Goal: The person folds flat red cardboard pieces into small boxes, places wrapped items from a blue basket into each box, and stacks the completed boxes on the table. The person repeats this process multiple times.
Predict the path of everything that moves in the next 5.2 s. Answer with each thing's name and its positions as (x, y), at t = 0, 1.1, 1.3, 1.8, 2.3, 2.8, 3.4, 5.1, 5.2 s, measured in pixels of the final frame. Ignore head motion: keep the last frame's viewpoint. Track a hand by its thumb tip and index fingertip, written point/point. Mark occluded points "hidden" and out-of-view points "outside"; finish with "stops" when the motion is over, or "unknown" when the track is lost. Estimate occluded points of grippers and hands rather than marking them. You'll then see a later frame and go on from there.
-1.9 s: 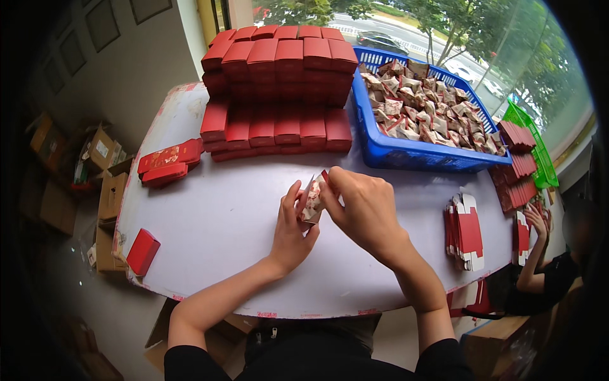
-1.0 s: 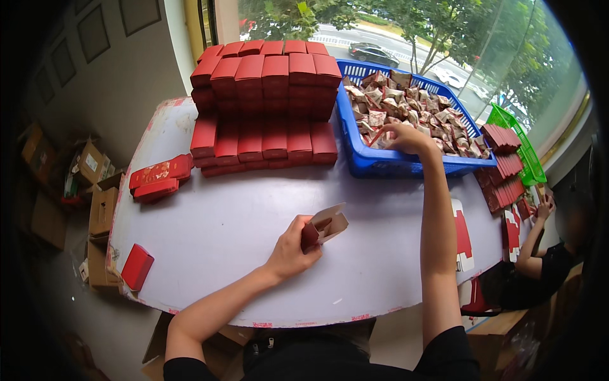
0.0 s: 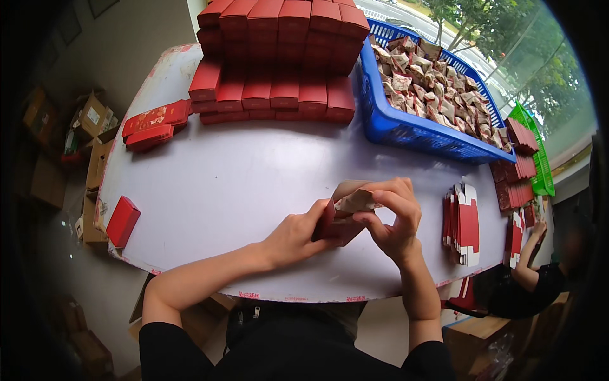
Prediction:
red cardboard box: (340, 222) (329, 210) (334, 213) (337, 222) (337, 222) (334, 230) (332, 174) (234, 76) (234, 76)
patterned wrapped packet: (355, 202) (337, 195) (345, 197) hidden hidden hidden hidden hidden hidden
left hand: (337, 242)/(331, 206) (327, 226)/(326, 182) (330, 229)/(329, 190) (331, 234)/(323, 192) (331, 232)/(319, 186) (331, 236)/(325, 187) (308, 189)/(300, 160) (322, 219)/(329, 205) (322, 220)/(330, 207)
right hand: (348, 214)/(367, 195) (348, 202)/(350, 180) (361, 184)/(351, 162) (345, 199)/(325, 179) (346, 197)/(327, 181) (338, 222)/(322, 195) (326, 198)/(352, 153) (458, 217)/(487, 208) (463, 216)/(493, 204)

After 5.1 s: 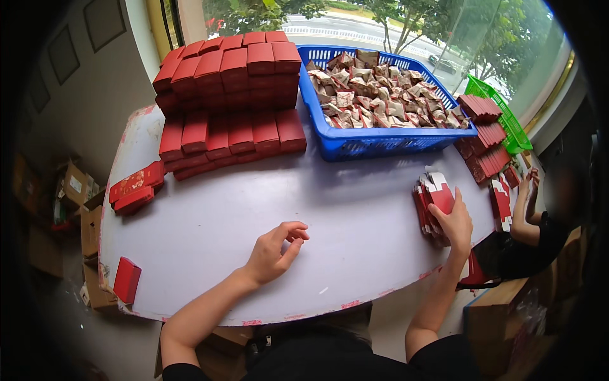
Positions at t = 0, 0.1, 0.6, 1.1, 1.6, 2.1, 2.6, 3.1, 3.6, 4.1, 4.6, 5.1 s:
red cardboard box: (442, 202) (447, 197) (326, 189) (284, 219) (293, 240) (294, 242) (294, 243) (292, 217) (269, 209) (291, 225) (284, 214) (274, 218)
patterned wrapped packet: hidden hidden hidden hidden hidden hidden hidden hidden hidden hidden (351, 83) (273, 205)
left hand: (299, 241)/(302, 228) (300, 243)/(304, 229) (296, 239)/(298, 221) (301, 239)/(262, 190) (308, 249)/(286, 217) (308, 248)/(273, 195) (308, 247)/(279, 196) (257, 208)/(266, 194) (282, 214)/(274, 201) (303, 230)/(294, 215) (301, 227)/(282, 211) (292, 223)/(269, 201)
right hand: (432, 205)/(460, 187) (436, 203)/(464, 181) (331, 205)/(336, 171) (299, 219)/(304, 178) (308, 210)/(300, 208) (304, 212)/(304, 210) (306, 212)/(296, 210) (320, 193)/(315, 167) (307, 216)/(304, 210) (330, 115)/(321, 103) (342, 92)/(344, 82) (269, 214)/(273, 191)

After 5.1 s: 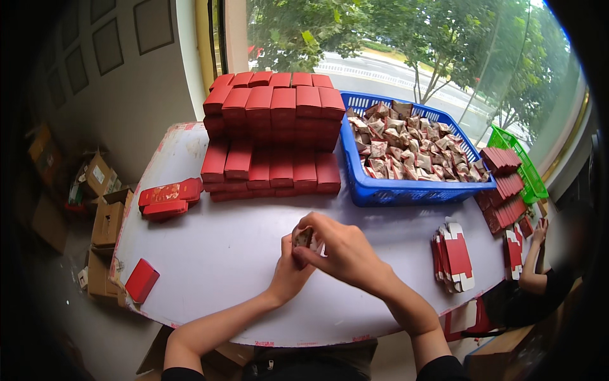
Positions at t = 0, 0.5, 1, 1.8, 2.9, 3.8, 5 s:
red cardboard box: (304, 251) (307, 249) (324, 254) (300, 244) (307, 249) (298, 252) (310, 255)
patterned wrapped packet: (306, 239) (318, 245) (327, 249) hidden hidden hidden hidden
patterned wrapped packet: hidden hidden (396, 170) (331, 217) (306, 239) hidden hidden
left hand: (317, 257)/(298, 235) (321, 262)/(306, 241) (330, 269)/(318, 246) (311, 254)/(290, 228) (319, 259)/(302, 232) (308, 257)/(289, 230) (316, 262)/(288, 221)
right hand: (302, 246)/(309, 226) (308, 250)/(322, 238) (392, 181)/(394, 173) (345, 206)/(348, 201) (312, 236)/(307, 229) (310, 218)/(314, 194) (307, 233)/(299, 225)

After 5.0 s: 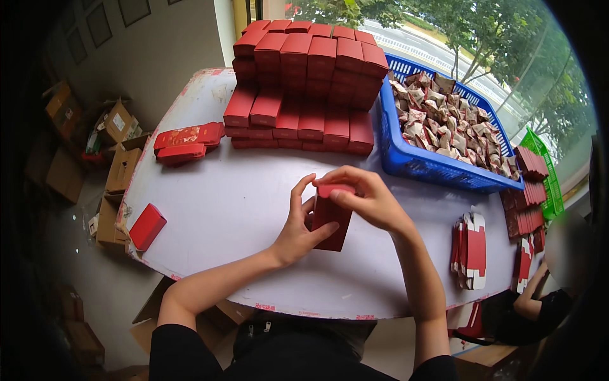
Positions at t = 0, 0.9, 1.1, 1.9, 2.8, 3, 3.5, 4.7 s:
red cardboard box: (332, 218) (333, 226) (332, 225) (332, 178) (290, 110) stops
red cardboard box: (477, 250) (477, 250) (477, 250) (477, 250) (477, 250) (473, 244) (480, 229) (337, 256)
left hand: (336, 226)/(312, 177) (337, 232)/(320, 185) (341, 227)/(320, 186) (296, 192)/(297, 171) (329, 233)/(330, 200) (332, 240)/(335, 207) (332, 240)/(335, 210) (332, 263)/(328, 230)
right hand: (333, 192)/(325, 183) (331, 202)/(332, 198) (334, 214)/(323, 190) (337, 207)/(333, 145) (439, 238)/(461, 217) (456, 254)/(488, 239) (455, 247)/(498, 220) (340, 241)/(339, 233)

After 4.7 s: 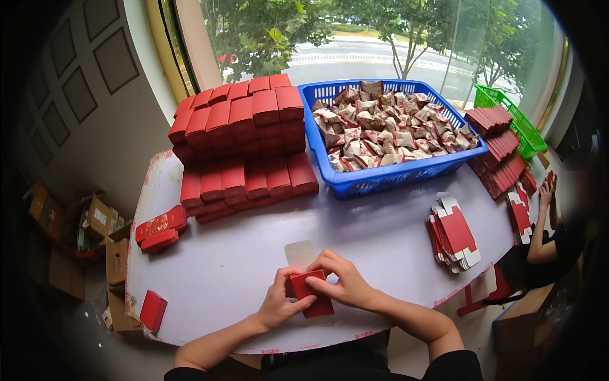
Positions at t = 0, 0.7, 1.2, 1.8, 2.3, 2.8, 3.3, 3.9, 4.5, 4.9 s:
red cardboard box: (312, 292) (316, 299) (313, 296) (318, 298) (321, 300) (309, 286) (301, 284) (300, 282) (302, 257) (287, 264)
left hand: (314, 298)/(300, 271) (317, 298)/(302, 270) (313, 295)/(293, 269) (320, 300)/(305, 270) (325, 306)/(310, 269) (321, 302)/(305, 256) (307, 297)/(299, 255) (304, 293)/(300, 253) (301, 283)/(275, 260) (306, 275)/(293, 250)
right hand: (311, 279)/(308, 271) (321, 267)/(309, 264) (320, 277)/(315, 267) (321, 271)/(329, 267) (317, 276)/(328, 271) (321, 272)/(340, 277) (321, 285)/(320, 281) (317, 281)/(309, 273) (323, 268)/(324, 236) (316, 280)/(319, 267)

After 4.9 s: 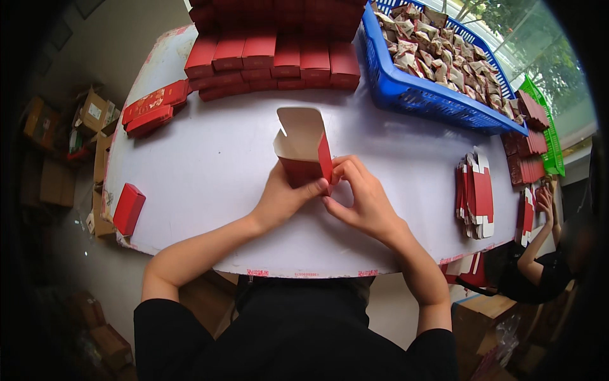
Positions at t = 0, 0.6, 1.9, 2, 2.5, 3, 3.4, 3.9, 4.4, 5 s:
red cardboard box: (306, 163) (328, 179) (317, 167) (320, 170) (322, 169) (309, 170) (330, 178) (331, 181) (324, 165) (314, 173)
patterned wrapped packet: hidden (397, 54) (320, 131) (321, 141) (327, 143) hidden hidden hidden hidden hidden
patterned wrapped packet: hidden hidden hidden hidden hidden hidden (407, 67) (407, 61) (356, 105) (313, 139)
left hand: (326, 183)/(312, 149) (334, 197)/(329, 164) (325, 183)/(306, 143) (327, 189)/(310, 147) (327, 195)/(311, 152) (322, 188)/(301, 148) (328, 200)/(318, 153) (332, 204)/(324, 157) (331, 193)/(318, 149) (327, 190)/(310, 152)
right hand: (334, 192)/(343, 177) (395, 68)/(398, 60) (346, 138)/(317, 116) (339, 139)/(324, 119) (339, 145)/(348, 127) (364, 103)/(347, 93) (401, 80)/(389, 63) (403, 59)/(410, 58) (375, 116)/(368, 71) (333, 150)/(321, 124)

